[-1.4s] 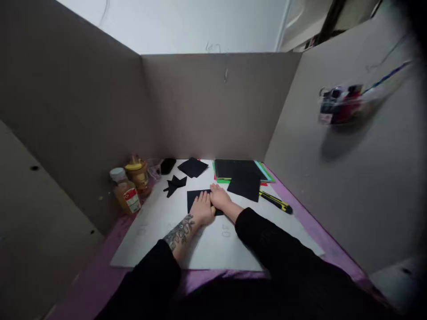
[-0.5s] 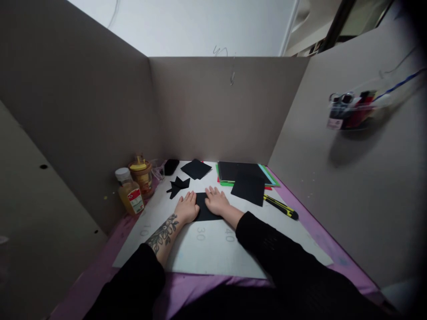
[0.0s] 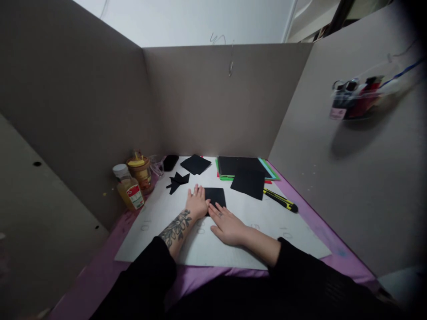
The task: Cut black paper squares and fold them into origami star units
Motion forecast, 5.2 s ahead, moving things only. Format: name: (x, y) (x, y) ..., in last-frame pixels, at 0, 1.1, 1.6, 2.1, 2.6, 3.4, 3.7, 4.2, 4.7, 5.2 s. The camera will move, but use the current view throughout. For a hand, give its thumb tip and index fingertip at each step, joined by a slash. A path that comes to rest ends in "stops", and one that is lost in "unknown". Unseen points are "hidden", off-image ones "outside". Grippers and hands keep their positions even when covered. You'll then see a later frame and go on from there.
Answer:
black paper square: (211, 200) (207, 187) (211, 186) (212, 215) (213, 214) (197, 197) (198, 196) (196, 196) (196, 196) (193, 193)
left hand: (208, 199)/(204, 189) (196, 198)/(190, 200) (192, 195)/(196, 206) (200, 203)/(195, 196) (200, 201)/(195, 209) (186, 195)/(185, 191) (185, 193)/(185, 190) (185, 193)/(184, 191) (183, 192)/(184, 189) (181, 191)/(181, 188)
right hand: (212, 228)/(208, 208) (225, 198)/(224, 202) (233, 195)/(227, 196) (229, 200)/(230, 193) (224, 202)/(228, 205) (200, 167)/(208, 155) (201, 170)/(208, 154) (204, 164)/(206, 159) (196, 173)/(197, 157) (206, 152)/(205, 153)

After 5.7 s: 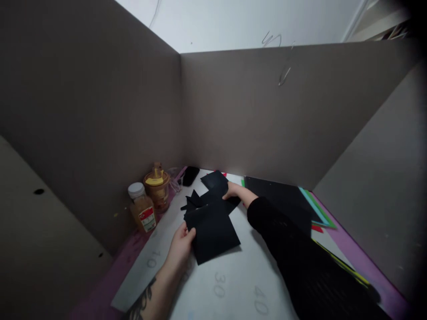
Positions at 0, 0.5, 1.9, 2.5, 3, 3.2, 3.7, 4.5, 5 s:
black paper square: (212, 233) (224, 232) (228, 230) (232, 226) (221, 253) (217, 265) (227, 292) (220, 255) (233, 249)
black paper square: (220, 199) (222, 211) hidden hidden hidden hidden outside hidden hidden
left hand: (200, 229)/(200, 220) (205, 228)/(206, 218) (212, 238)/(207, 241) (212, 240)/(208, 220) (200, 234)/(201, 215) (198, 244)/(197, 228) (181, 299)/outside (205, 241)/(206, 233) (206, 257)/(216, 263)
right hand: (223, 199)/(225, 187) (238, 221)/(238, 216) (243, 230)/(243, 229) (245, 228)/(245, 225) (240, 246)/(238, 245) (238, 257)/(235, 252) (256, 278)/(250, 270) (238, 243)/(234, 238) (262, 235)/(250, 224)

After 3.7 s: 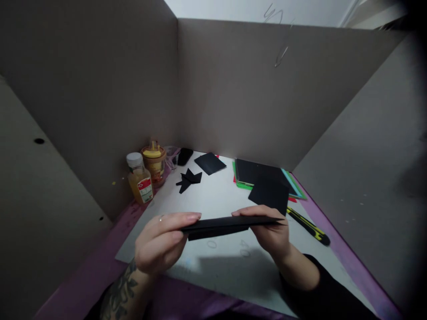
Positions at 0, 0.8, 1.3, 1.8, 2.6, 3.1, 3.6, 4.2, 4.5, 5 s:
black paper square: (223, 226) (215, 212) (226, 206) (227, 198) (220, 196) (213, 211) (212, 214) (212, 216) (212, 214) (220, 201)
left hand: (186, 232)/(183, 234) (202, 200)/(202, 196) (203, 212)/(212, 216) (206, 201)/(202, 185) (206, 201)/(207, 201) (199, 192)/(199, 193) (194, 192)/(195, 194) (198, 195)/(195, 196) (197, 193)/(196, 192) (206, 207)/(205, 200)
right hand: (245, 220)/(241, 215) (230, 202)/(226, 200) (250, 194)/(241, 188) (242, 202)/(241, 198) (233, 205)/(232, 202) (226, 218)/(224, 215) (228, 220)/(223, 213) (227, 223)/(222, 217) (226, 221)/(223, 217) (233, 205)/(229, 199)

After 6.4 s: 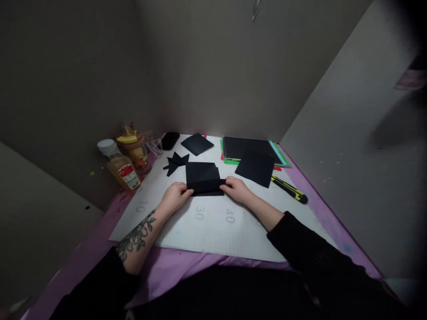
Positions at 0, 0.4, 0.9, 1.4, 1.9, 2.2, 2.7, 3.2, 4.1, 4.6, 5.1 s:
left hand: (192, 190)/(188, 197) (191, 196)/(194, 194) (191, 185)/(185, 197) (188, 177)/(194, 177) (192, 174)/(197, 174) (185, 174)/(196, 174) (183, 177)/(193, 176) (184, 178)/(195, 177) (193, 180)/(195, 184) stops
right hand: (220, 186)/(225, 190) (222, 191)/(220, 192) (219, 181)/(219, 183) (201, 178)/(201, 181) (201, 175)/(205, 179) (202, 176)/(205, 179) (202, 175)/(206, 178) (201, 175)/(206, 178) (202, 191)/(193, 186) (201, 190)/(194, 188) (204, 176)/(206, 177)

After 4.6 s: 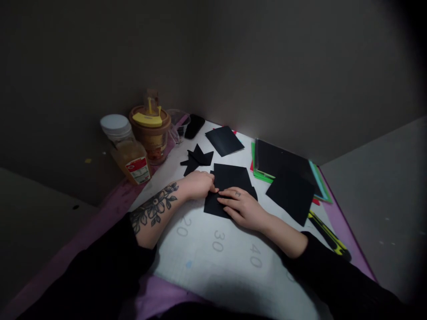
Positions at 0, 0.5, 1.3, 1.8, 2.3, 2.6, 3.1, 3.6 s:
black paper square: (232, 182) (228, 187) (233, 197) (228, 192) stops
left hand: (214, 191)/(215, 194) (216, 191)/(215, 193) (208, 188)/(220, 189) (208, 186)/(219, 186) unknown
right hand: (226, 209)/(216, 202) (229, 188)/(231, 188) (246, 227)/(243, 226) (234, 189)/(233, 190) (228, 191)/(231, 195) stops

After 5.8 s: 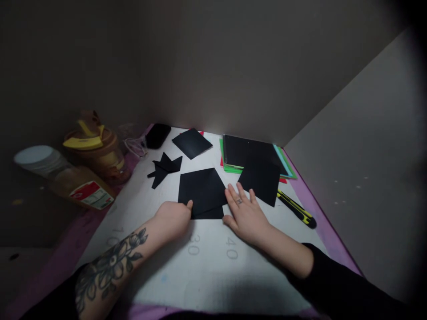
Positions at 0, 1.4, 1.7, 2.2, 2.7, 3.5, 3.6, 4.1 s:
black paper square: (202, 190) (201, 189) (200, 189) (202, 191) (205, 200) (207, 193) (208, 194) (200, 207)
black paper square: (210, 213) (210, 213) (210, 213) (210, 213) (218, 189) hidden hidden hidden
left hand: (182, 218)/(192, 202) (193, 211)/(195, 209) (224, 238)/(217, 204) (198, 246)/(195, 220) (197, 202)/(192, 198) (194, 199)/(192, 185) (193, 200)/(192, 191) (175, 195)/(177, 188)
right hand: (222, 217)/(223, 194) (215, 207)/(216, 185) (223, 205)/(219, 186) (226, 200)/(226, 187) (216, 205)/(217, 190) (224, 196)/(221, 187) (224, 195)/(219, 188) (217, 206)/(214, 202)

